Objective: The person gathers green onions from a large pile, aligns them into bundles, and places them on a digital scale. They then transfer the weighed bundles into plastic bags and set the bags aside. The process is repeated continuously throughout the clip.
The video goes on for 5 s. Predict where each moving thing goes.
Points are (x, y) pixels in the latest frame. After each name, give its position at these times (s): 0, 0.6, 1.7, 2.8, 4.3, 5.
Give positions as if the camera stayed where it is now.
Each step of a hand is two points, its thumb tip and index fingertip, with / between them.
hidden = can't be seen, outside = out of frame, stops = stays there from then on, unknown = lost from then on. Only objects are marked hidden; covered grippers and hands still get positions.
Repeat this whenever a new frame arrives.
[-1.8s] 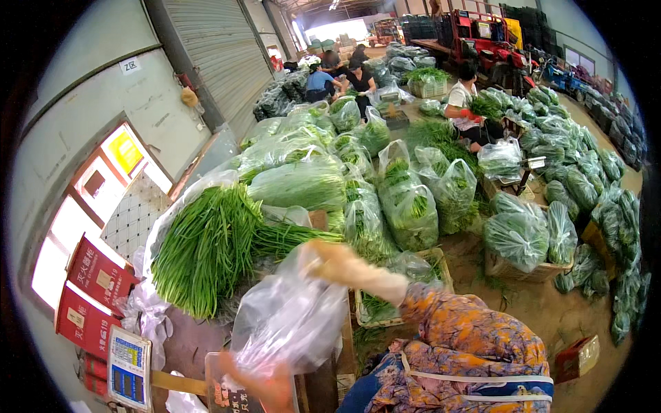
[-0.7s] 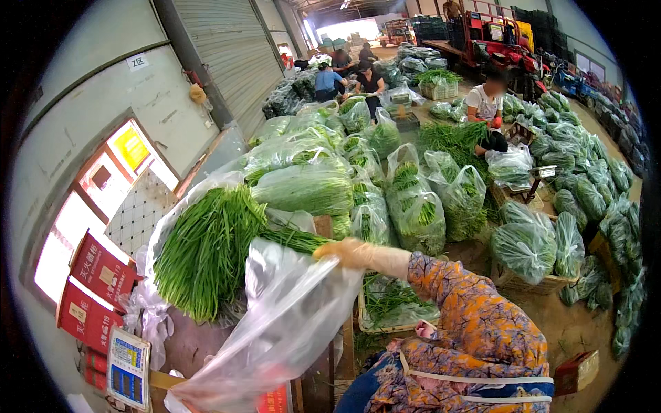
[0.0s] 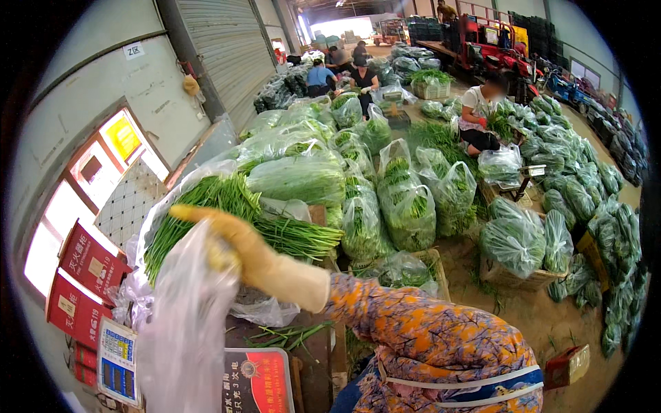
clear plastic bag: (186, 320) (239, 409) (234, 397) stops
bunch of green onions: (294, 236) (294, 236) (294, 236) (294, 236) (279, 261) (280, 284)
left hand: (255, 350)/(253, 343) outside outside (323, 279)/(308, 269) (303, 289)/(313, 286) (303, 311)/(315, 293)
right hand: (205, 223)/(180, 220) (311, 298)/(305, 293) (260, 230)/(260, 226) (280, 272)/(278, 273) (307, 255)/(299, 237) (315, 281)/(302, 265)

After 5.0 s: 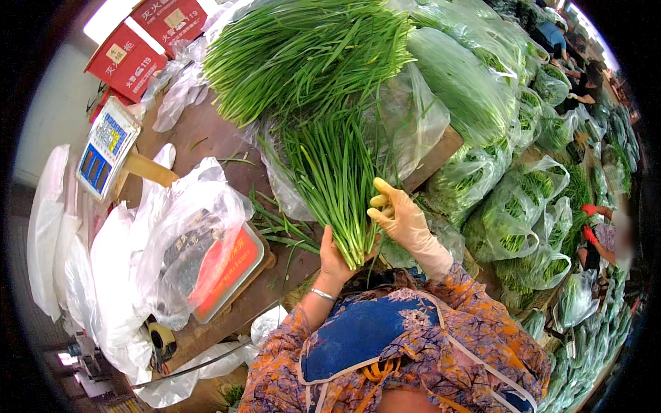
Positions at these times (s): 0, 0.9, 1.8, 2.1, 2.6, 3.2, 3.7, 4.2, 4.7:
bunch of green onions: (336, 181) (327, 191) (358, 182) (330, 193) (330, 191) (341, 185) (353, 182) (346, 173) (354, 174)
left hand: (331, 224)/(362, 218) (346, 226)/(364, 221) (366, 233)/(370, 225) (370, 236)/(362, 218) (371, 239)/(361, 222) (360, 224)/(369, 226) (350, 222)/(362, 224) (354, 227)/(362, 224) (374, 232)/(368, 220)
right hand: (372, 215)/(381, 184) (341, 207)/(354, 211) (388, 224)/(387, 198) (354, 222)/(353, 198) (359, 220)/(358, 213) (363, 278)/(356, 272) (388, 211)/(389, 209) (359, 245)/(360, 239) (400, 236)/(404, 216)

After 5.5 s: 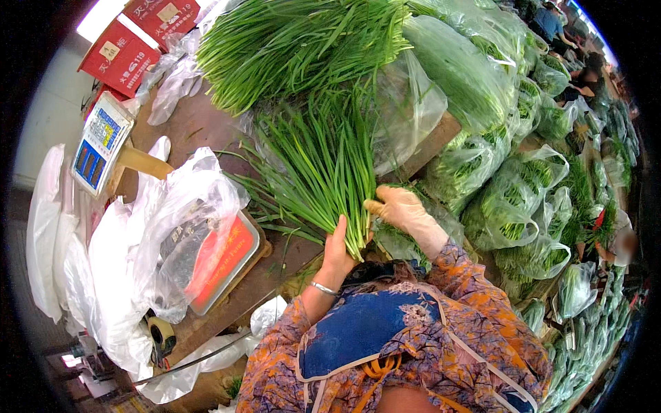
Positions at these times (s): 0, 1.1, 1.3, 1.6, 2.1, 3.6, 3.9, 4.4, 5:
clear plastic bag: (191, 229) (191, 229) (191, 229) (191, 229) (191, 229) (185, 254) (173, 264) (179, 247) (236, 157)
bunch of green onions: (325, 170) (333, 170) (334, 166) (336, 162) (331, 163) (107, 189) (178, 273) (177, 204) (177, 204)
loose green leaf scraps: (279, 219) (279, 219) (279, 219) (279, 219) (279, 219) (279, 219) (279, 219) (279, 219) (372, 229)
left hand: (344, 216)/(356, 211) (363, 222)/(361, 210) (364, 221)/(358, 207) (350, 210)/(364, 209) (352, 207)/(361, 209) (164, 304)/(167, 306) (142, 343)/(136, 321) (136, 331)/(127, 332) (169, 271)/(160, 259)
right hand: (367, 203)/(381, 196) (365, 202)/(375, 203) (349, 204)/(367, 201) (352, 235)/(348, 223) (407, 208)/(410, 218) (182, 258)/(177, 236) (205, 225)/(196, 214) (261, 204)/(254, 174) (415, 239)/(412, 232)

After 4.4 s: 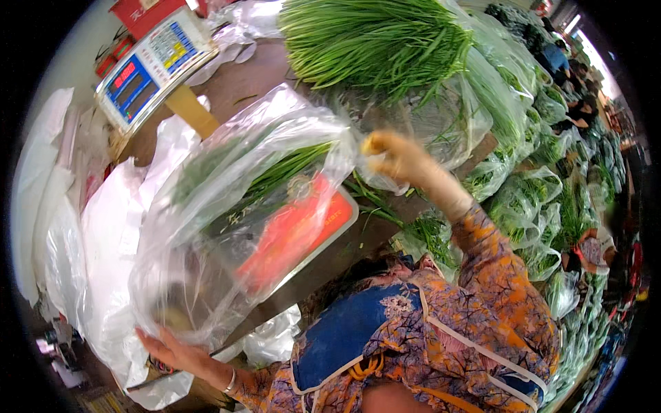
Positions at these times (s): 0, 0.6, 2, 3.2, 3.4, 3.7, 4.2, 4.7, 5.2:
clear plastic bag: (238, 217) (240, 202) stops
large armful of green onions: hidden hidden (408, 53) (430, 83) (430, 83) (418, 107) (403, 134) (395, 141) (395, 141)
loose green leaf scraps: (372, 199) (420, 220) hidden hidden hidden hidden hidden hidden hidden
left hand: (158, 329)/(140, 329) (273, 234)/(259, 219) (320, 36)/(299, 32) (326, 25)/(295, 36) (330, 26)/(296, 31) (335, 29)/(303, 33) (333, 76)/(323, 77) (355, 100)/(355, 99) (426, 204)/(426, 201)
right hand: (365, 176)/(358, 146) (455, 232)/(451, 226) (446, 17)/(445, 15) (481, 58)/(475, 54) (446, 43)/(441, 44) (461, 78)/(454, 77) (473, 89)/(467, 92) (478, 116)/(485, 69) (471, 104)/(470, 88)

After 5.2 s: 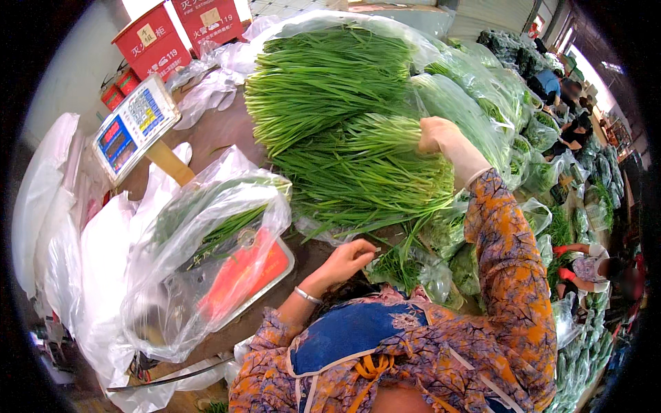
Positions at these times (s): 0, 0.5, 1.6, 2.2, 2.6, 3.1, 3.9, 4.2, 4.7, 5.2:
bunch of green onions: (382, 139) (345, 182) (359, 139) (348, 142) (362, 41) (391, 166) (377, 175) (380, 177) stops
left hand: (372, 254)/(374, 250) (351, 202)/(376, 204) (391, 174)/(397, 168) (416, 183)/(410, 162) (419, 189)/(415, 165) (430, 230)/(434, 221) (399, 237)/(400, 230) stops
right hand: (425, 145)/(426, 127) (378, 219)/(385, 193) (407, 155)/(405, 127) (382, 144)/(369, 97) (481, 49)/outside (414, 242)/(441, 204) (405, 222)/(410, 220) (433, 216)/(426, 218) (439, 220)/(432, 223) (425, 238)/(420, 235)

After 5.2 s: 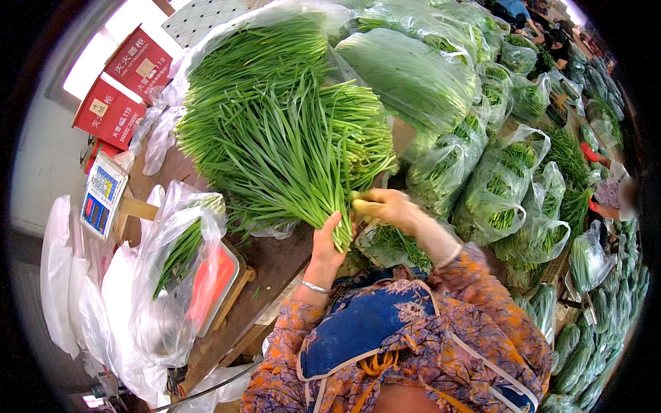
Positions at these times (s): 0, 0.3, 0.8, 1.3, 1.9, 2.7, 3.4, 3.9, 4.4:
clear plastic bag: (178, 268) (178, 268) (178, 268) (178, 268) (178, 268) (171, 289) (167, 280) stops
bunch of green onions: (297, 165) (290, 165) (300, 150) (364, 156) (194, 157) (179, 274) (167, 272) stops
small bunch of green onions: hidden hidden hidden hidden hidden hidden (283, 192) (273, 205) (265, 204)
left hand: (334, 212)/(341, 207) (334, 211)/(343, 210) (349, 222)/(326, 201) (359, 252)/(330, 217) (165, 340)/(150, 350) (134, 364)/(131, 361) (293, 209)/(316, 215) (301, 216)/(308, 217) (297, 224)/(300, 228)
right hand: (362, 209)/(364, 205) (357, 248)/(352, 239) (329, 221)/(335, 179) (355, 218)/(321, 195) (204, 267)/(189, 242) (187, 239)/(179, 232) (323, 207)/(336, 183) (318, 214)/(332, 203) (311, 238)/(302, 218)

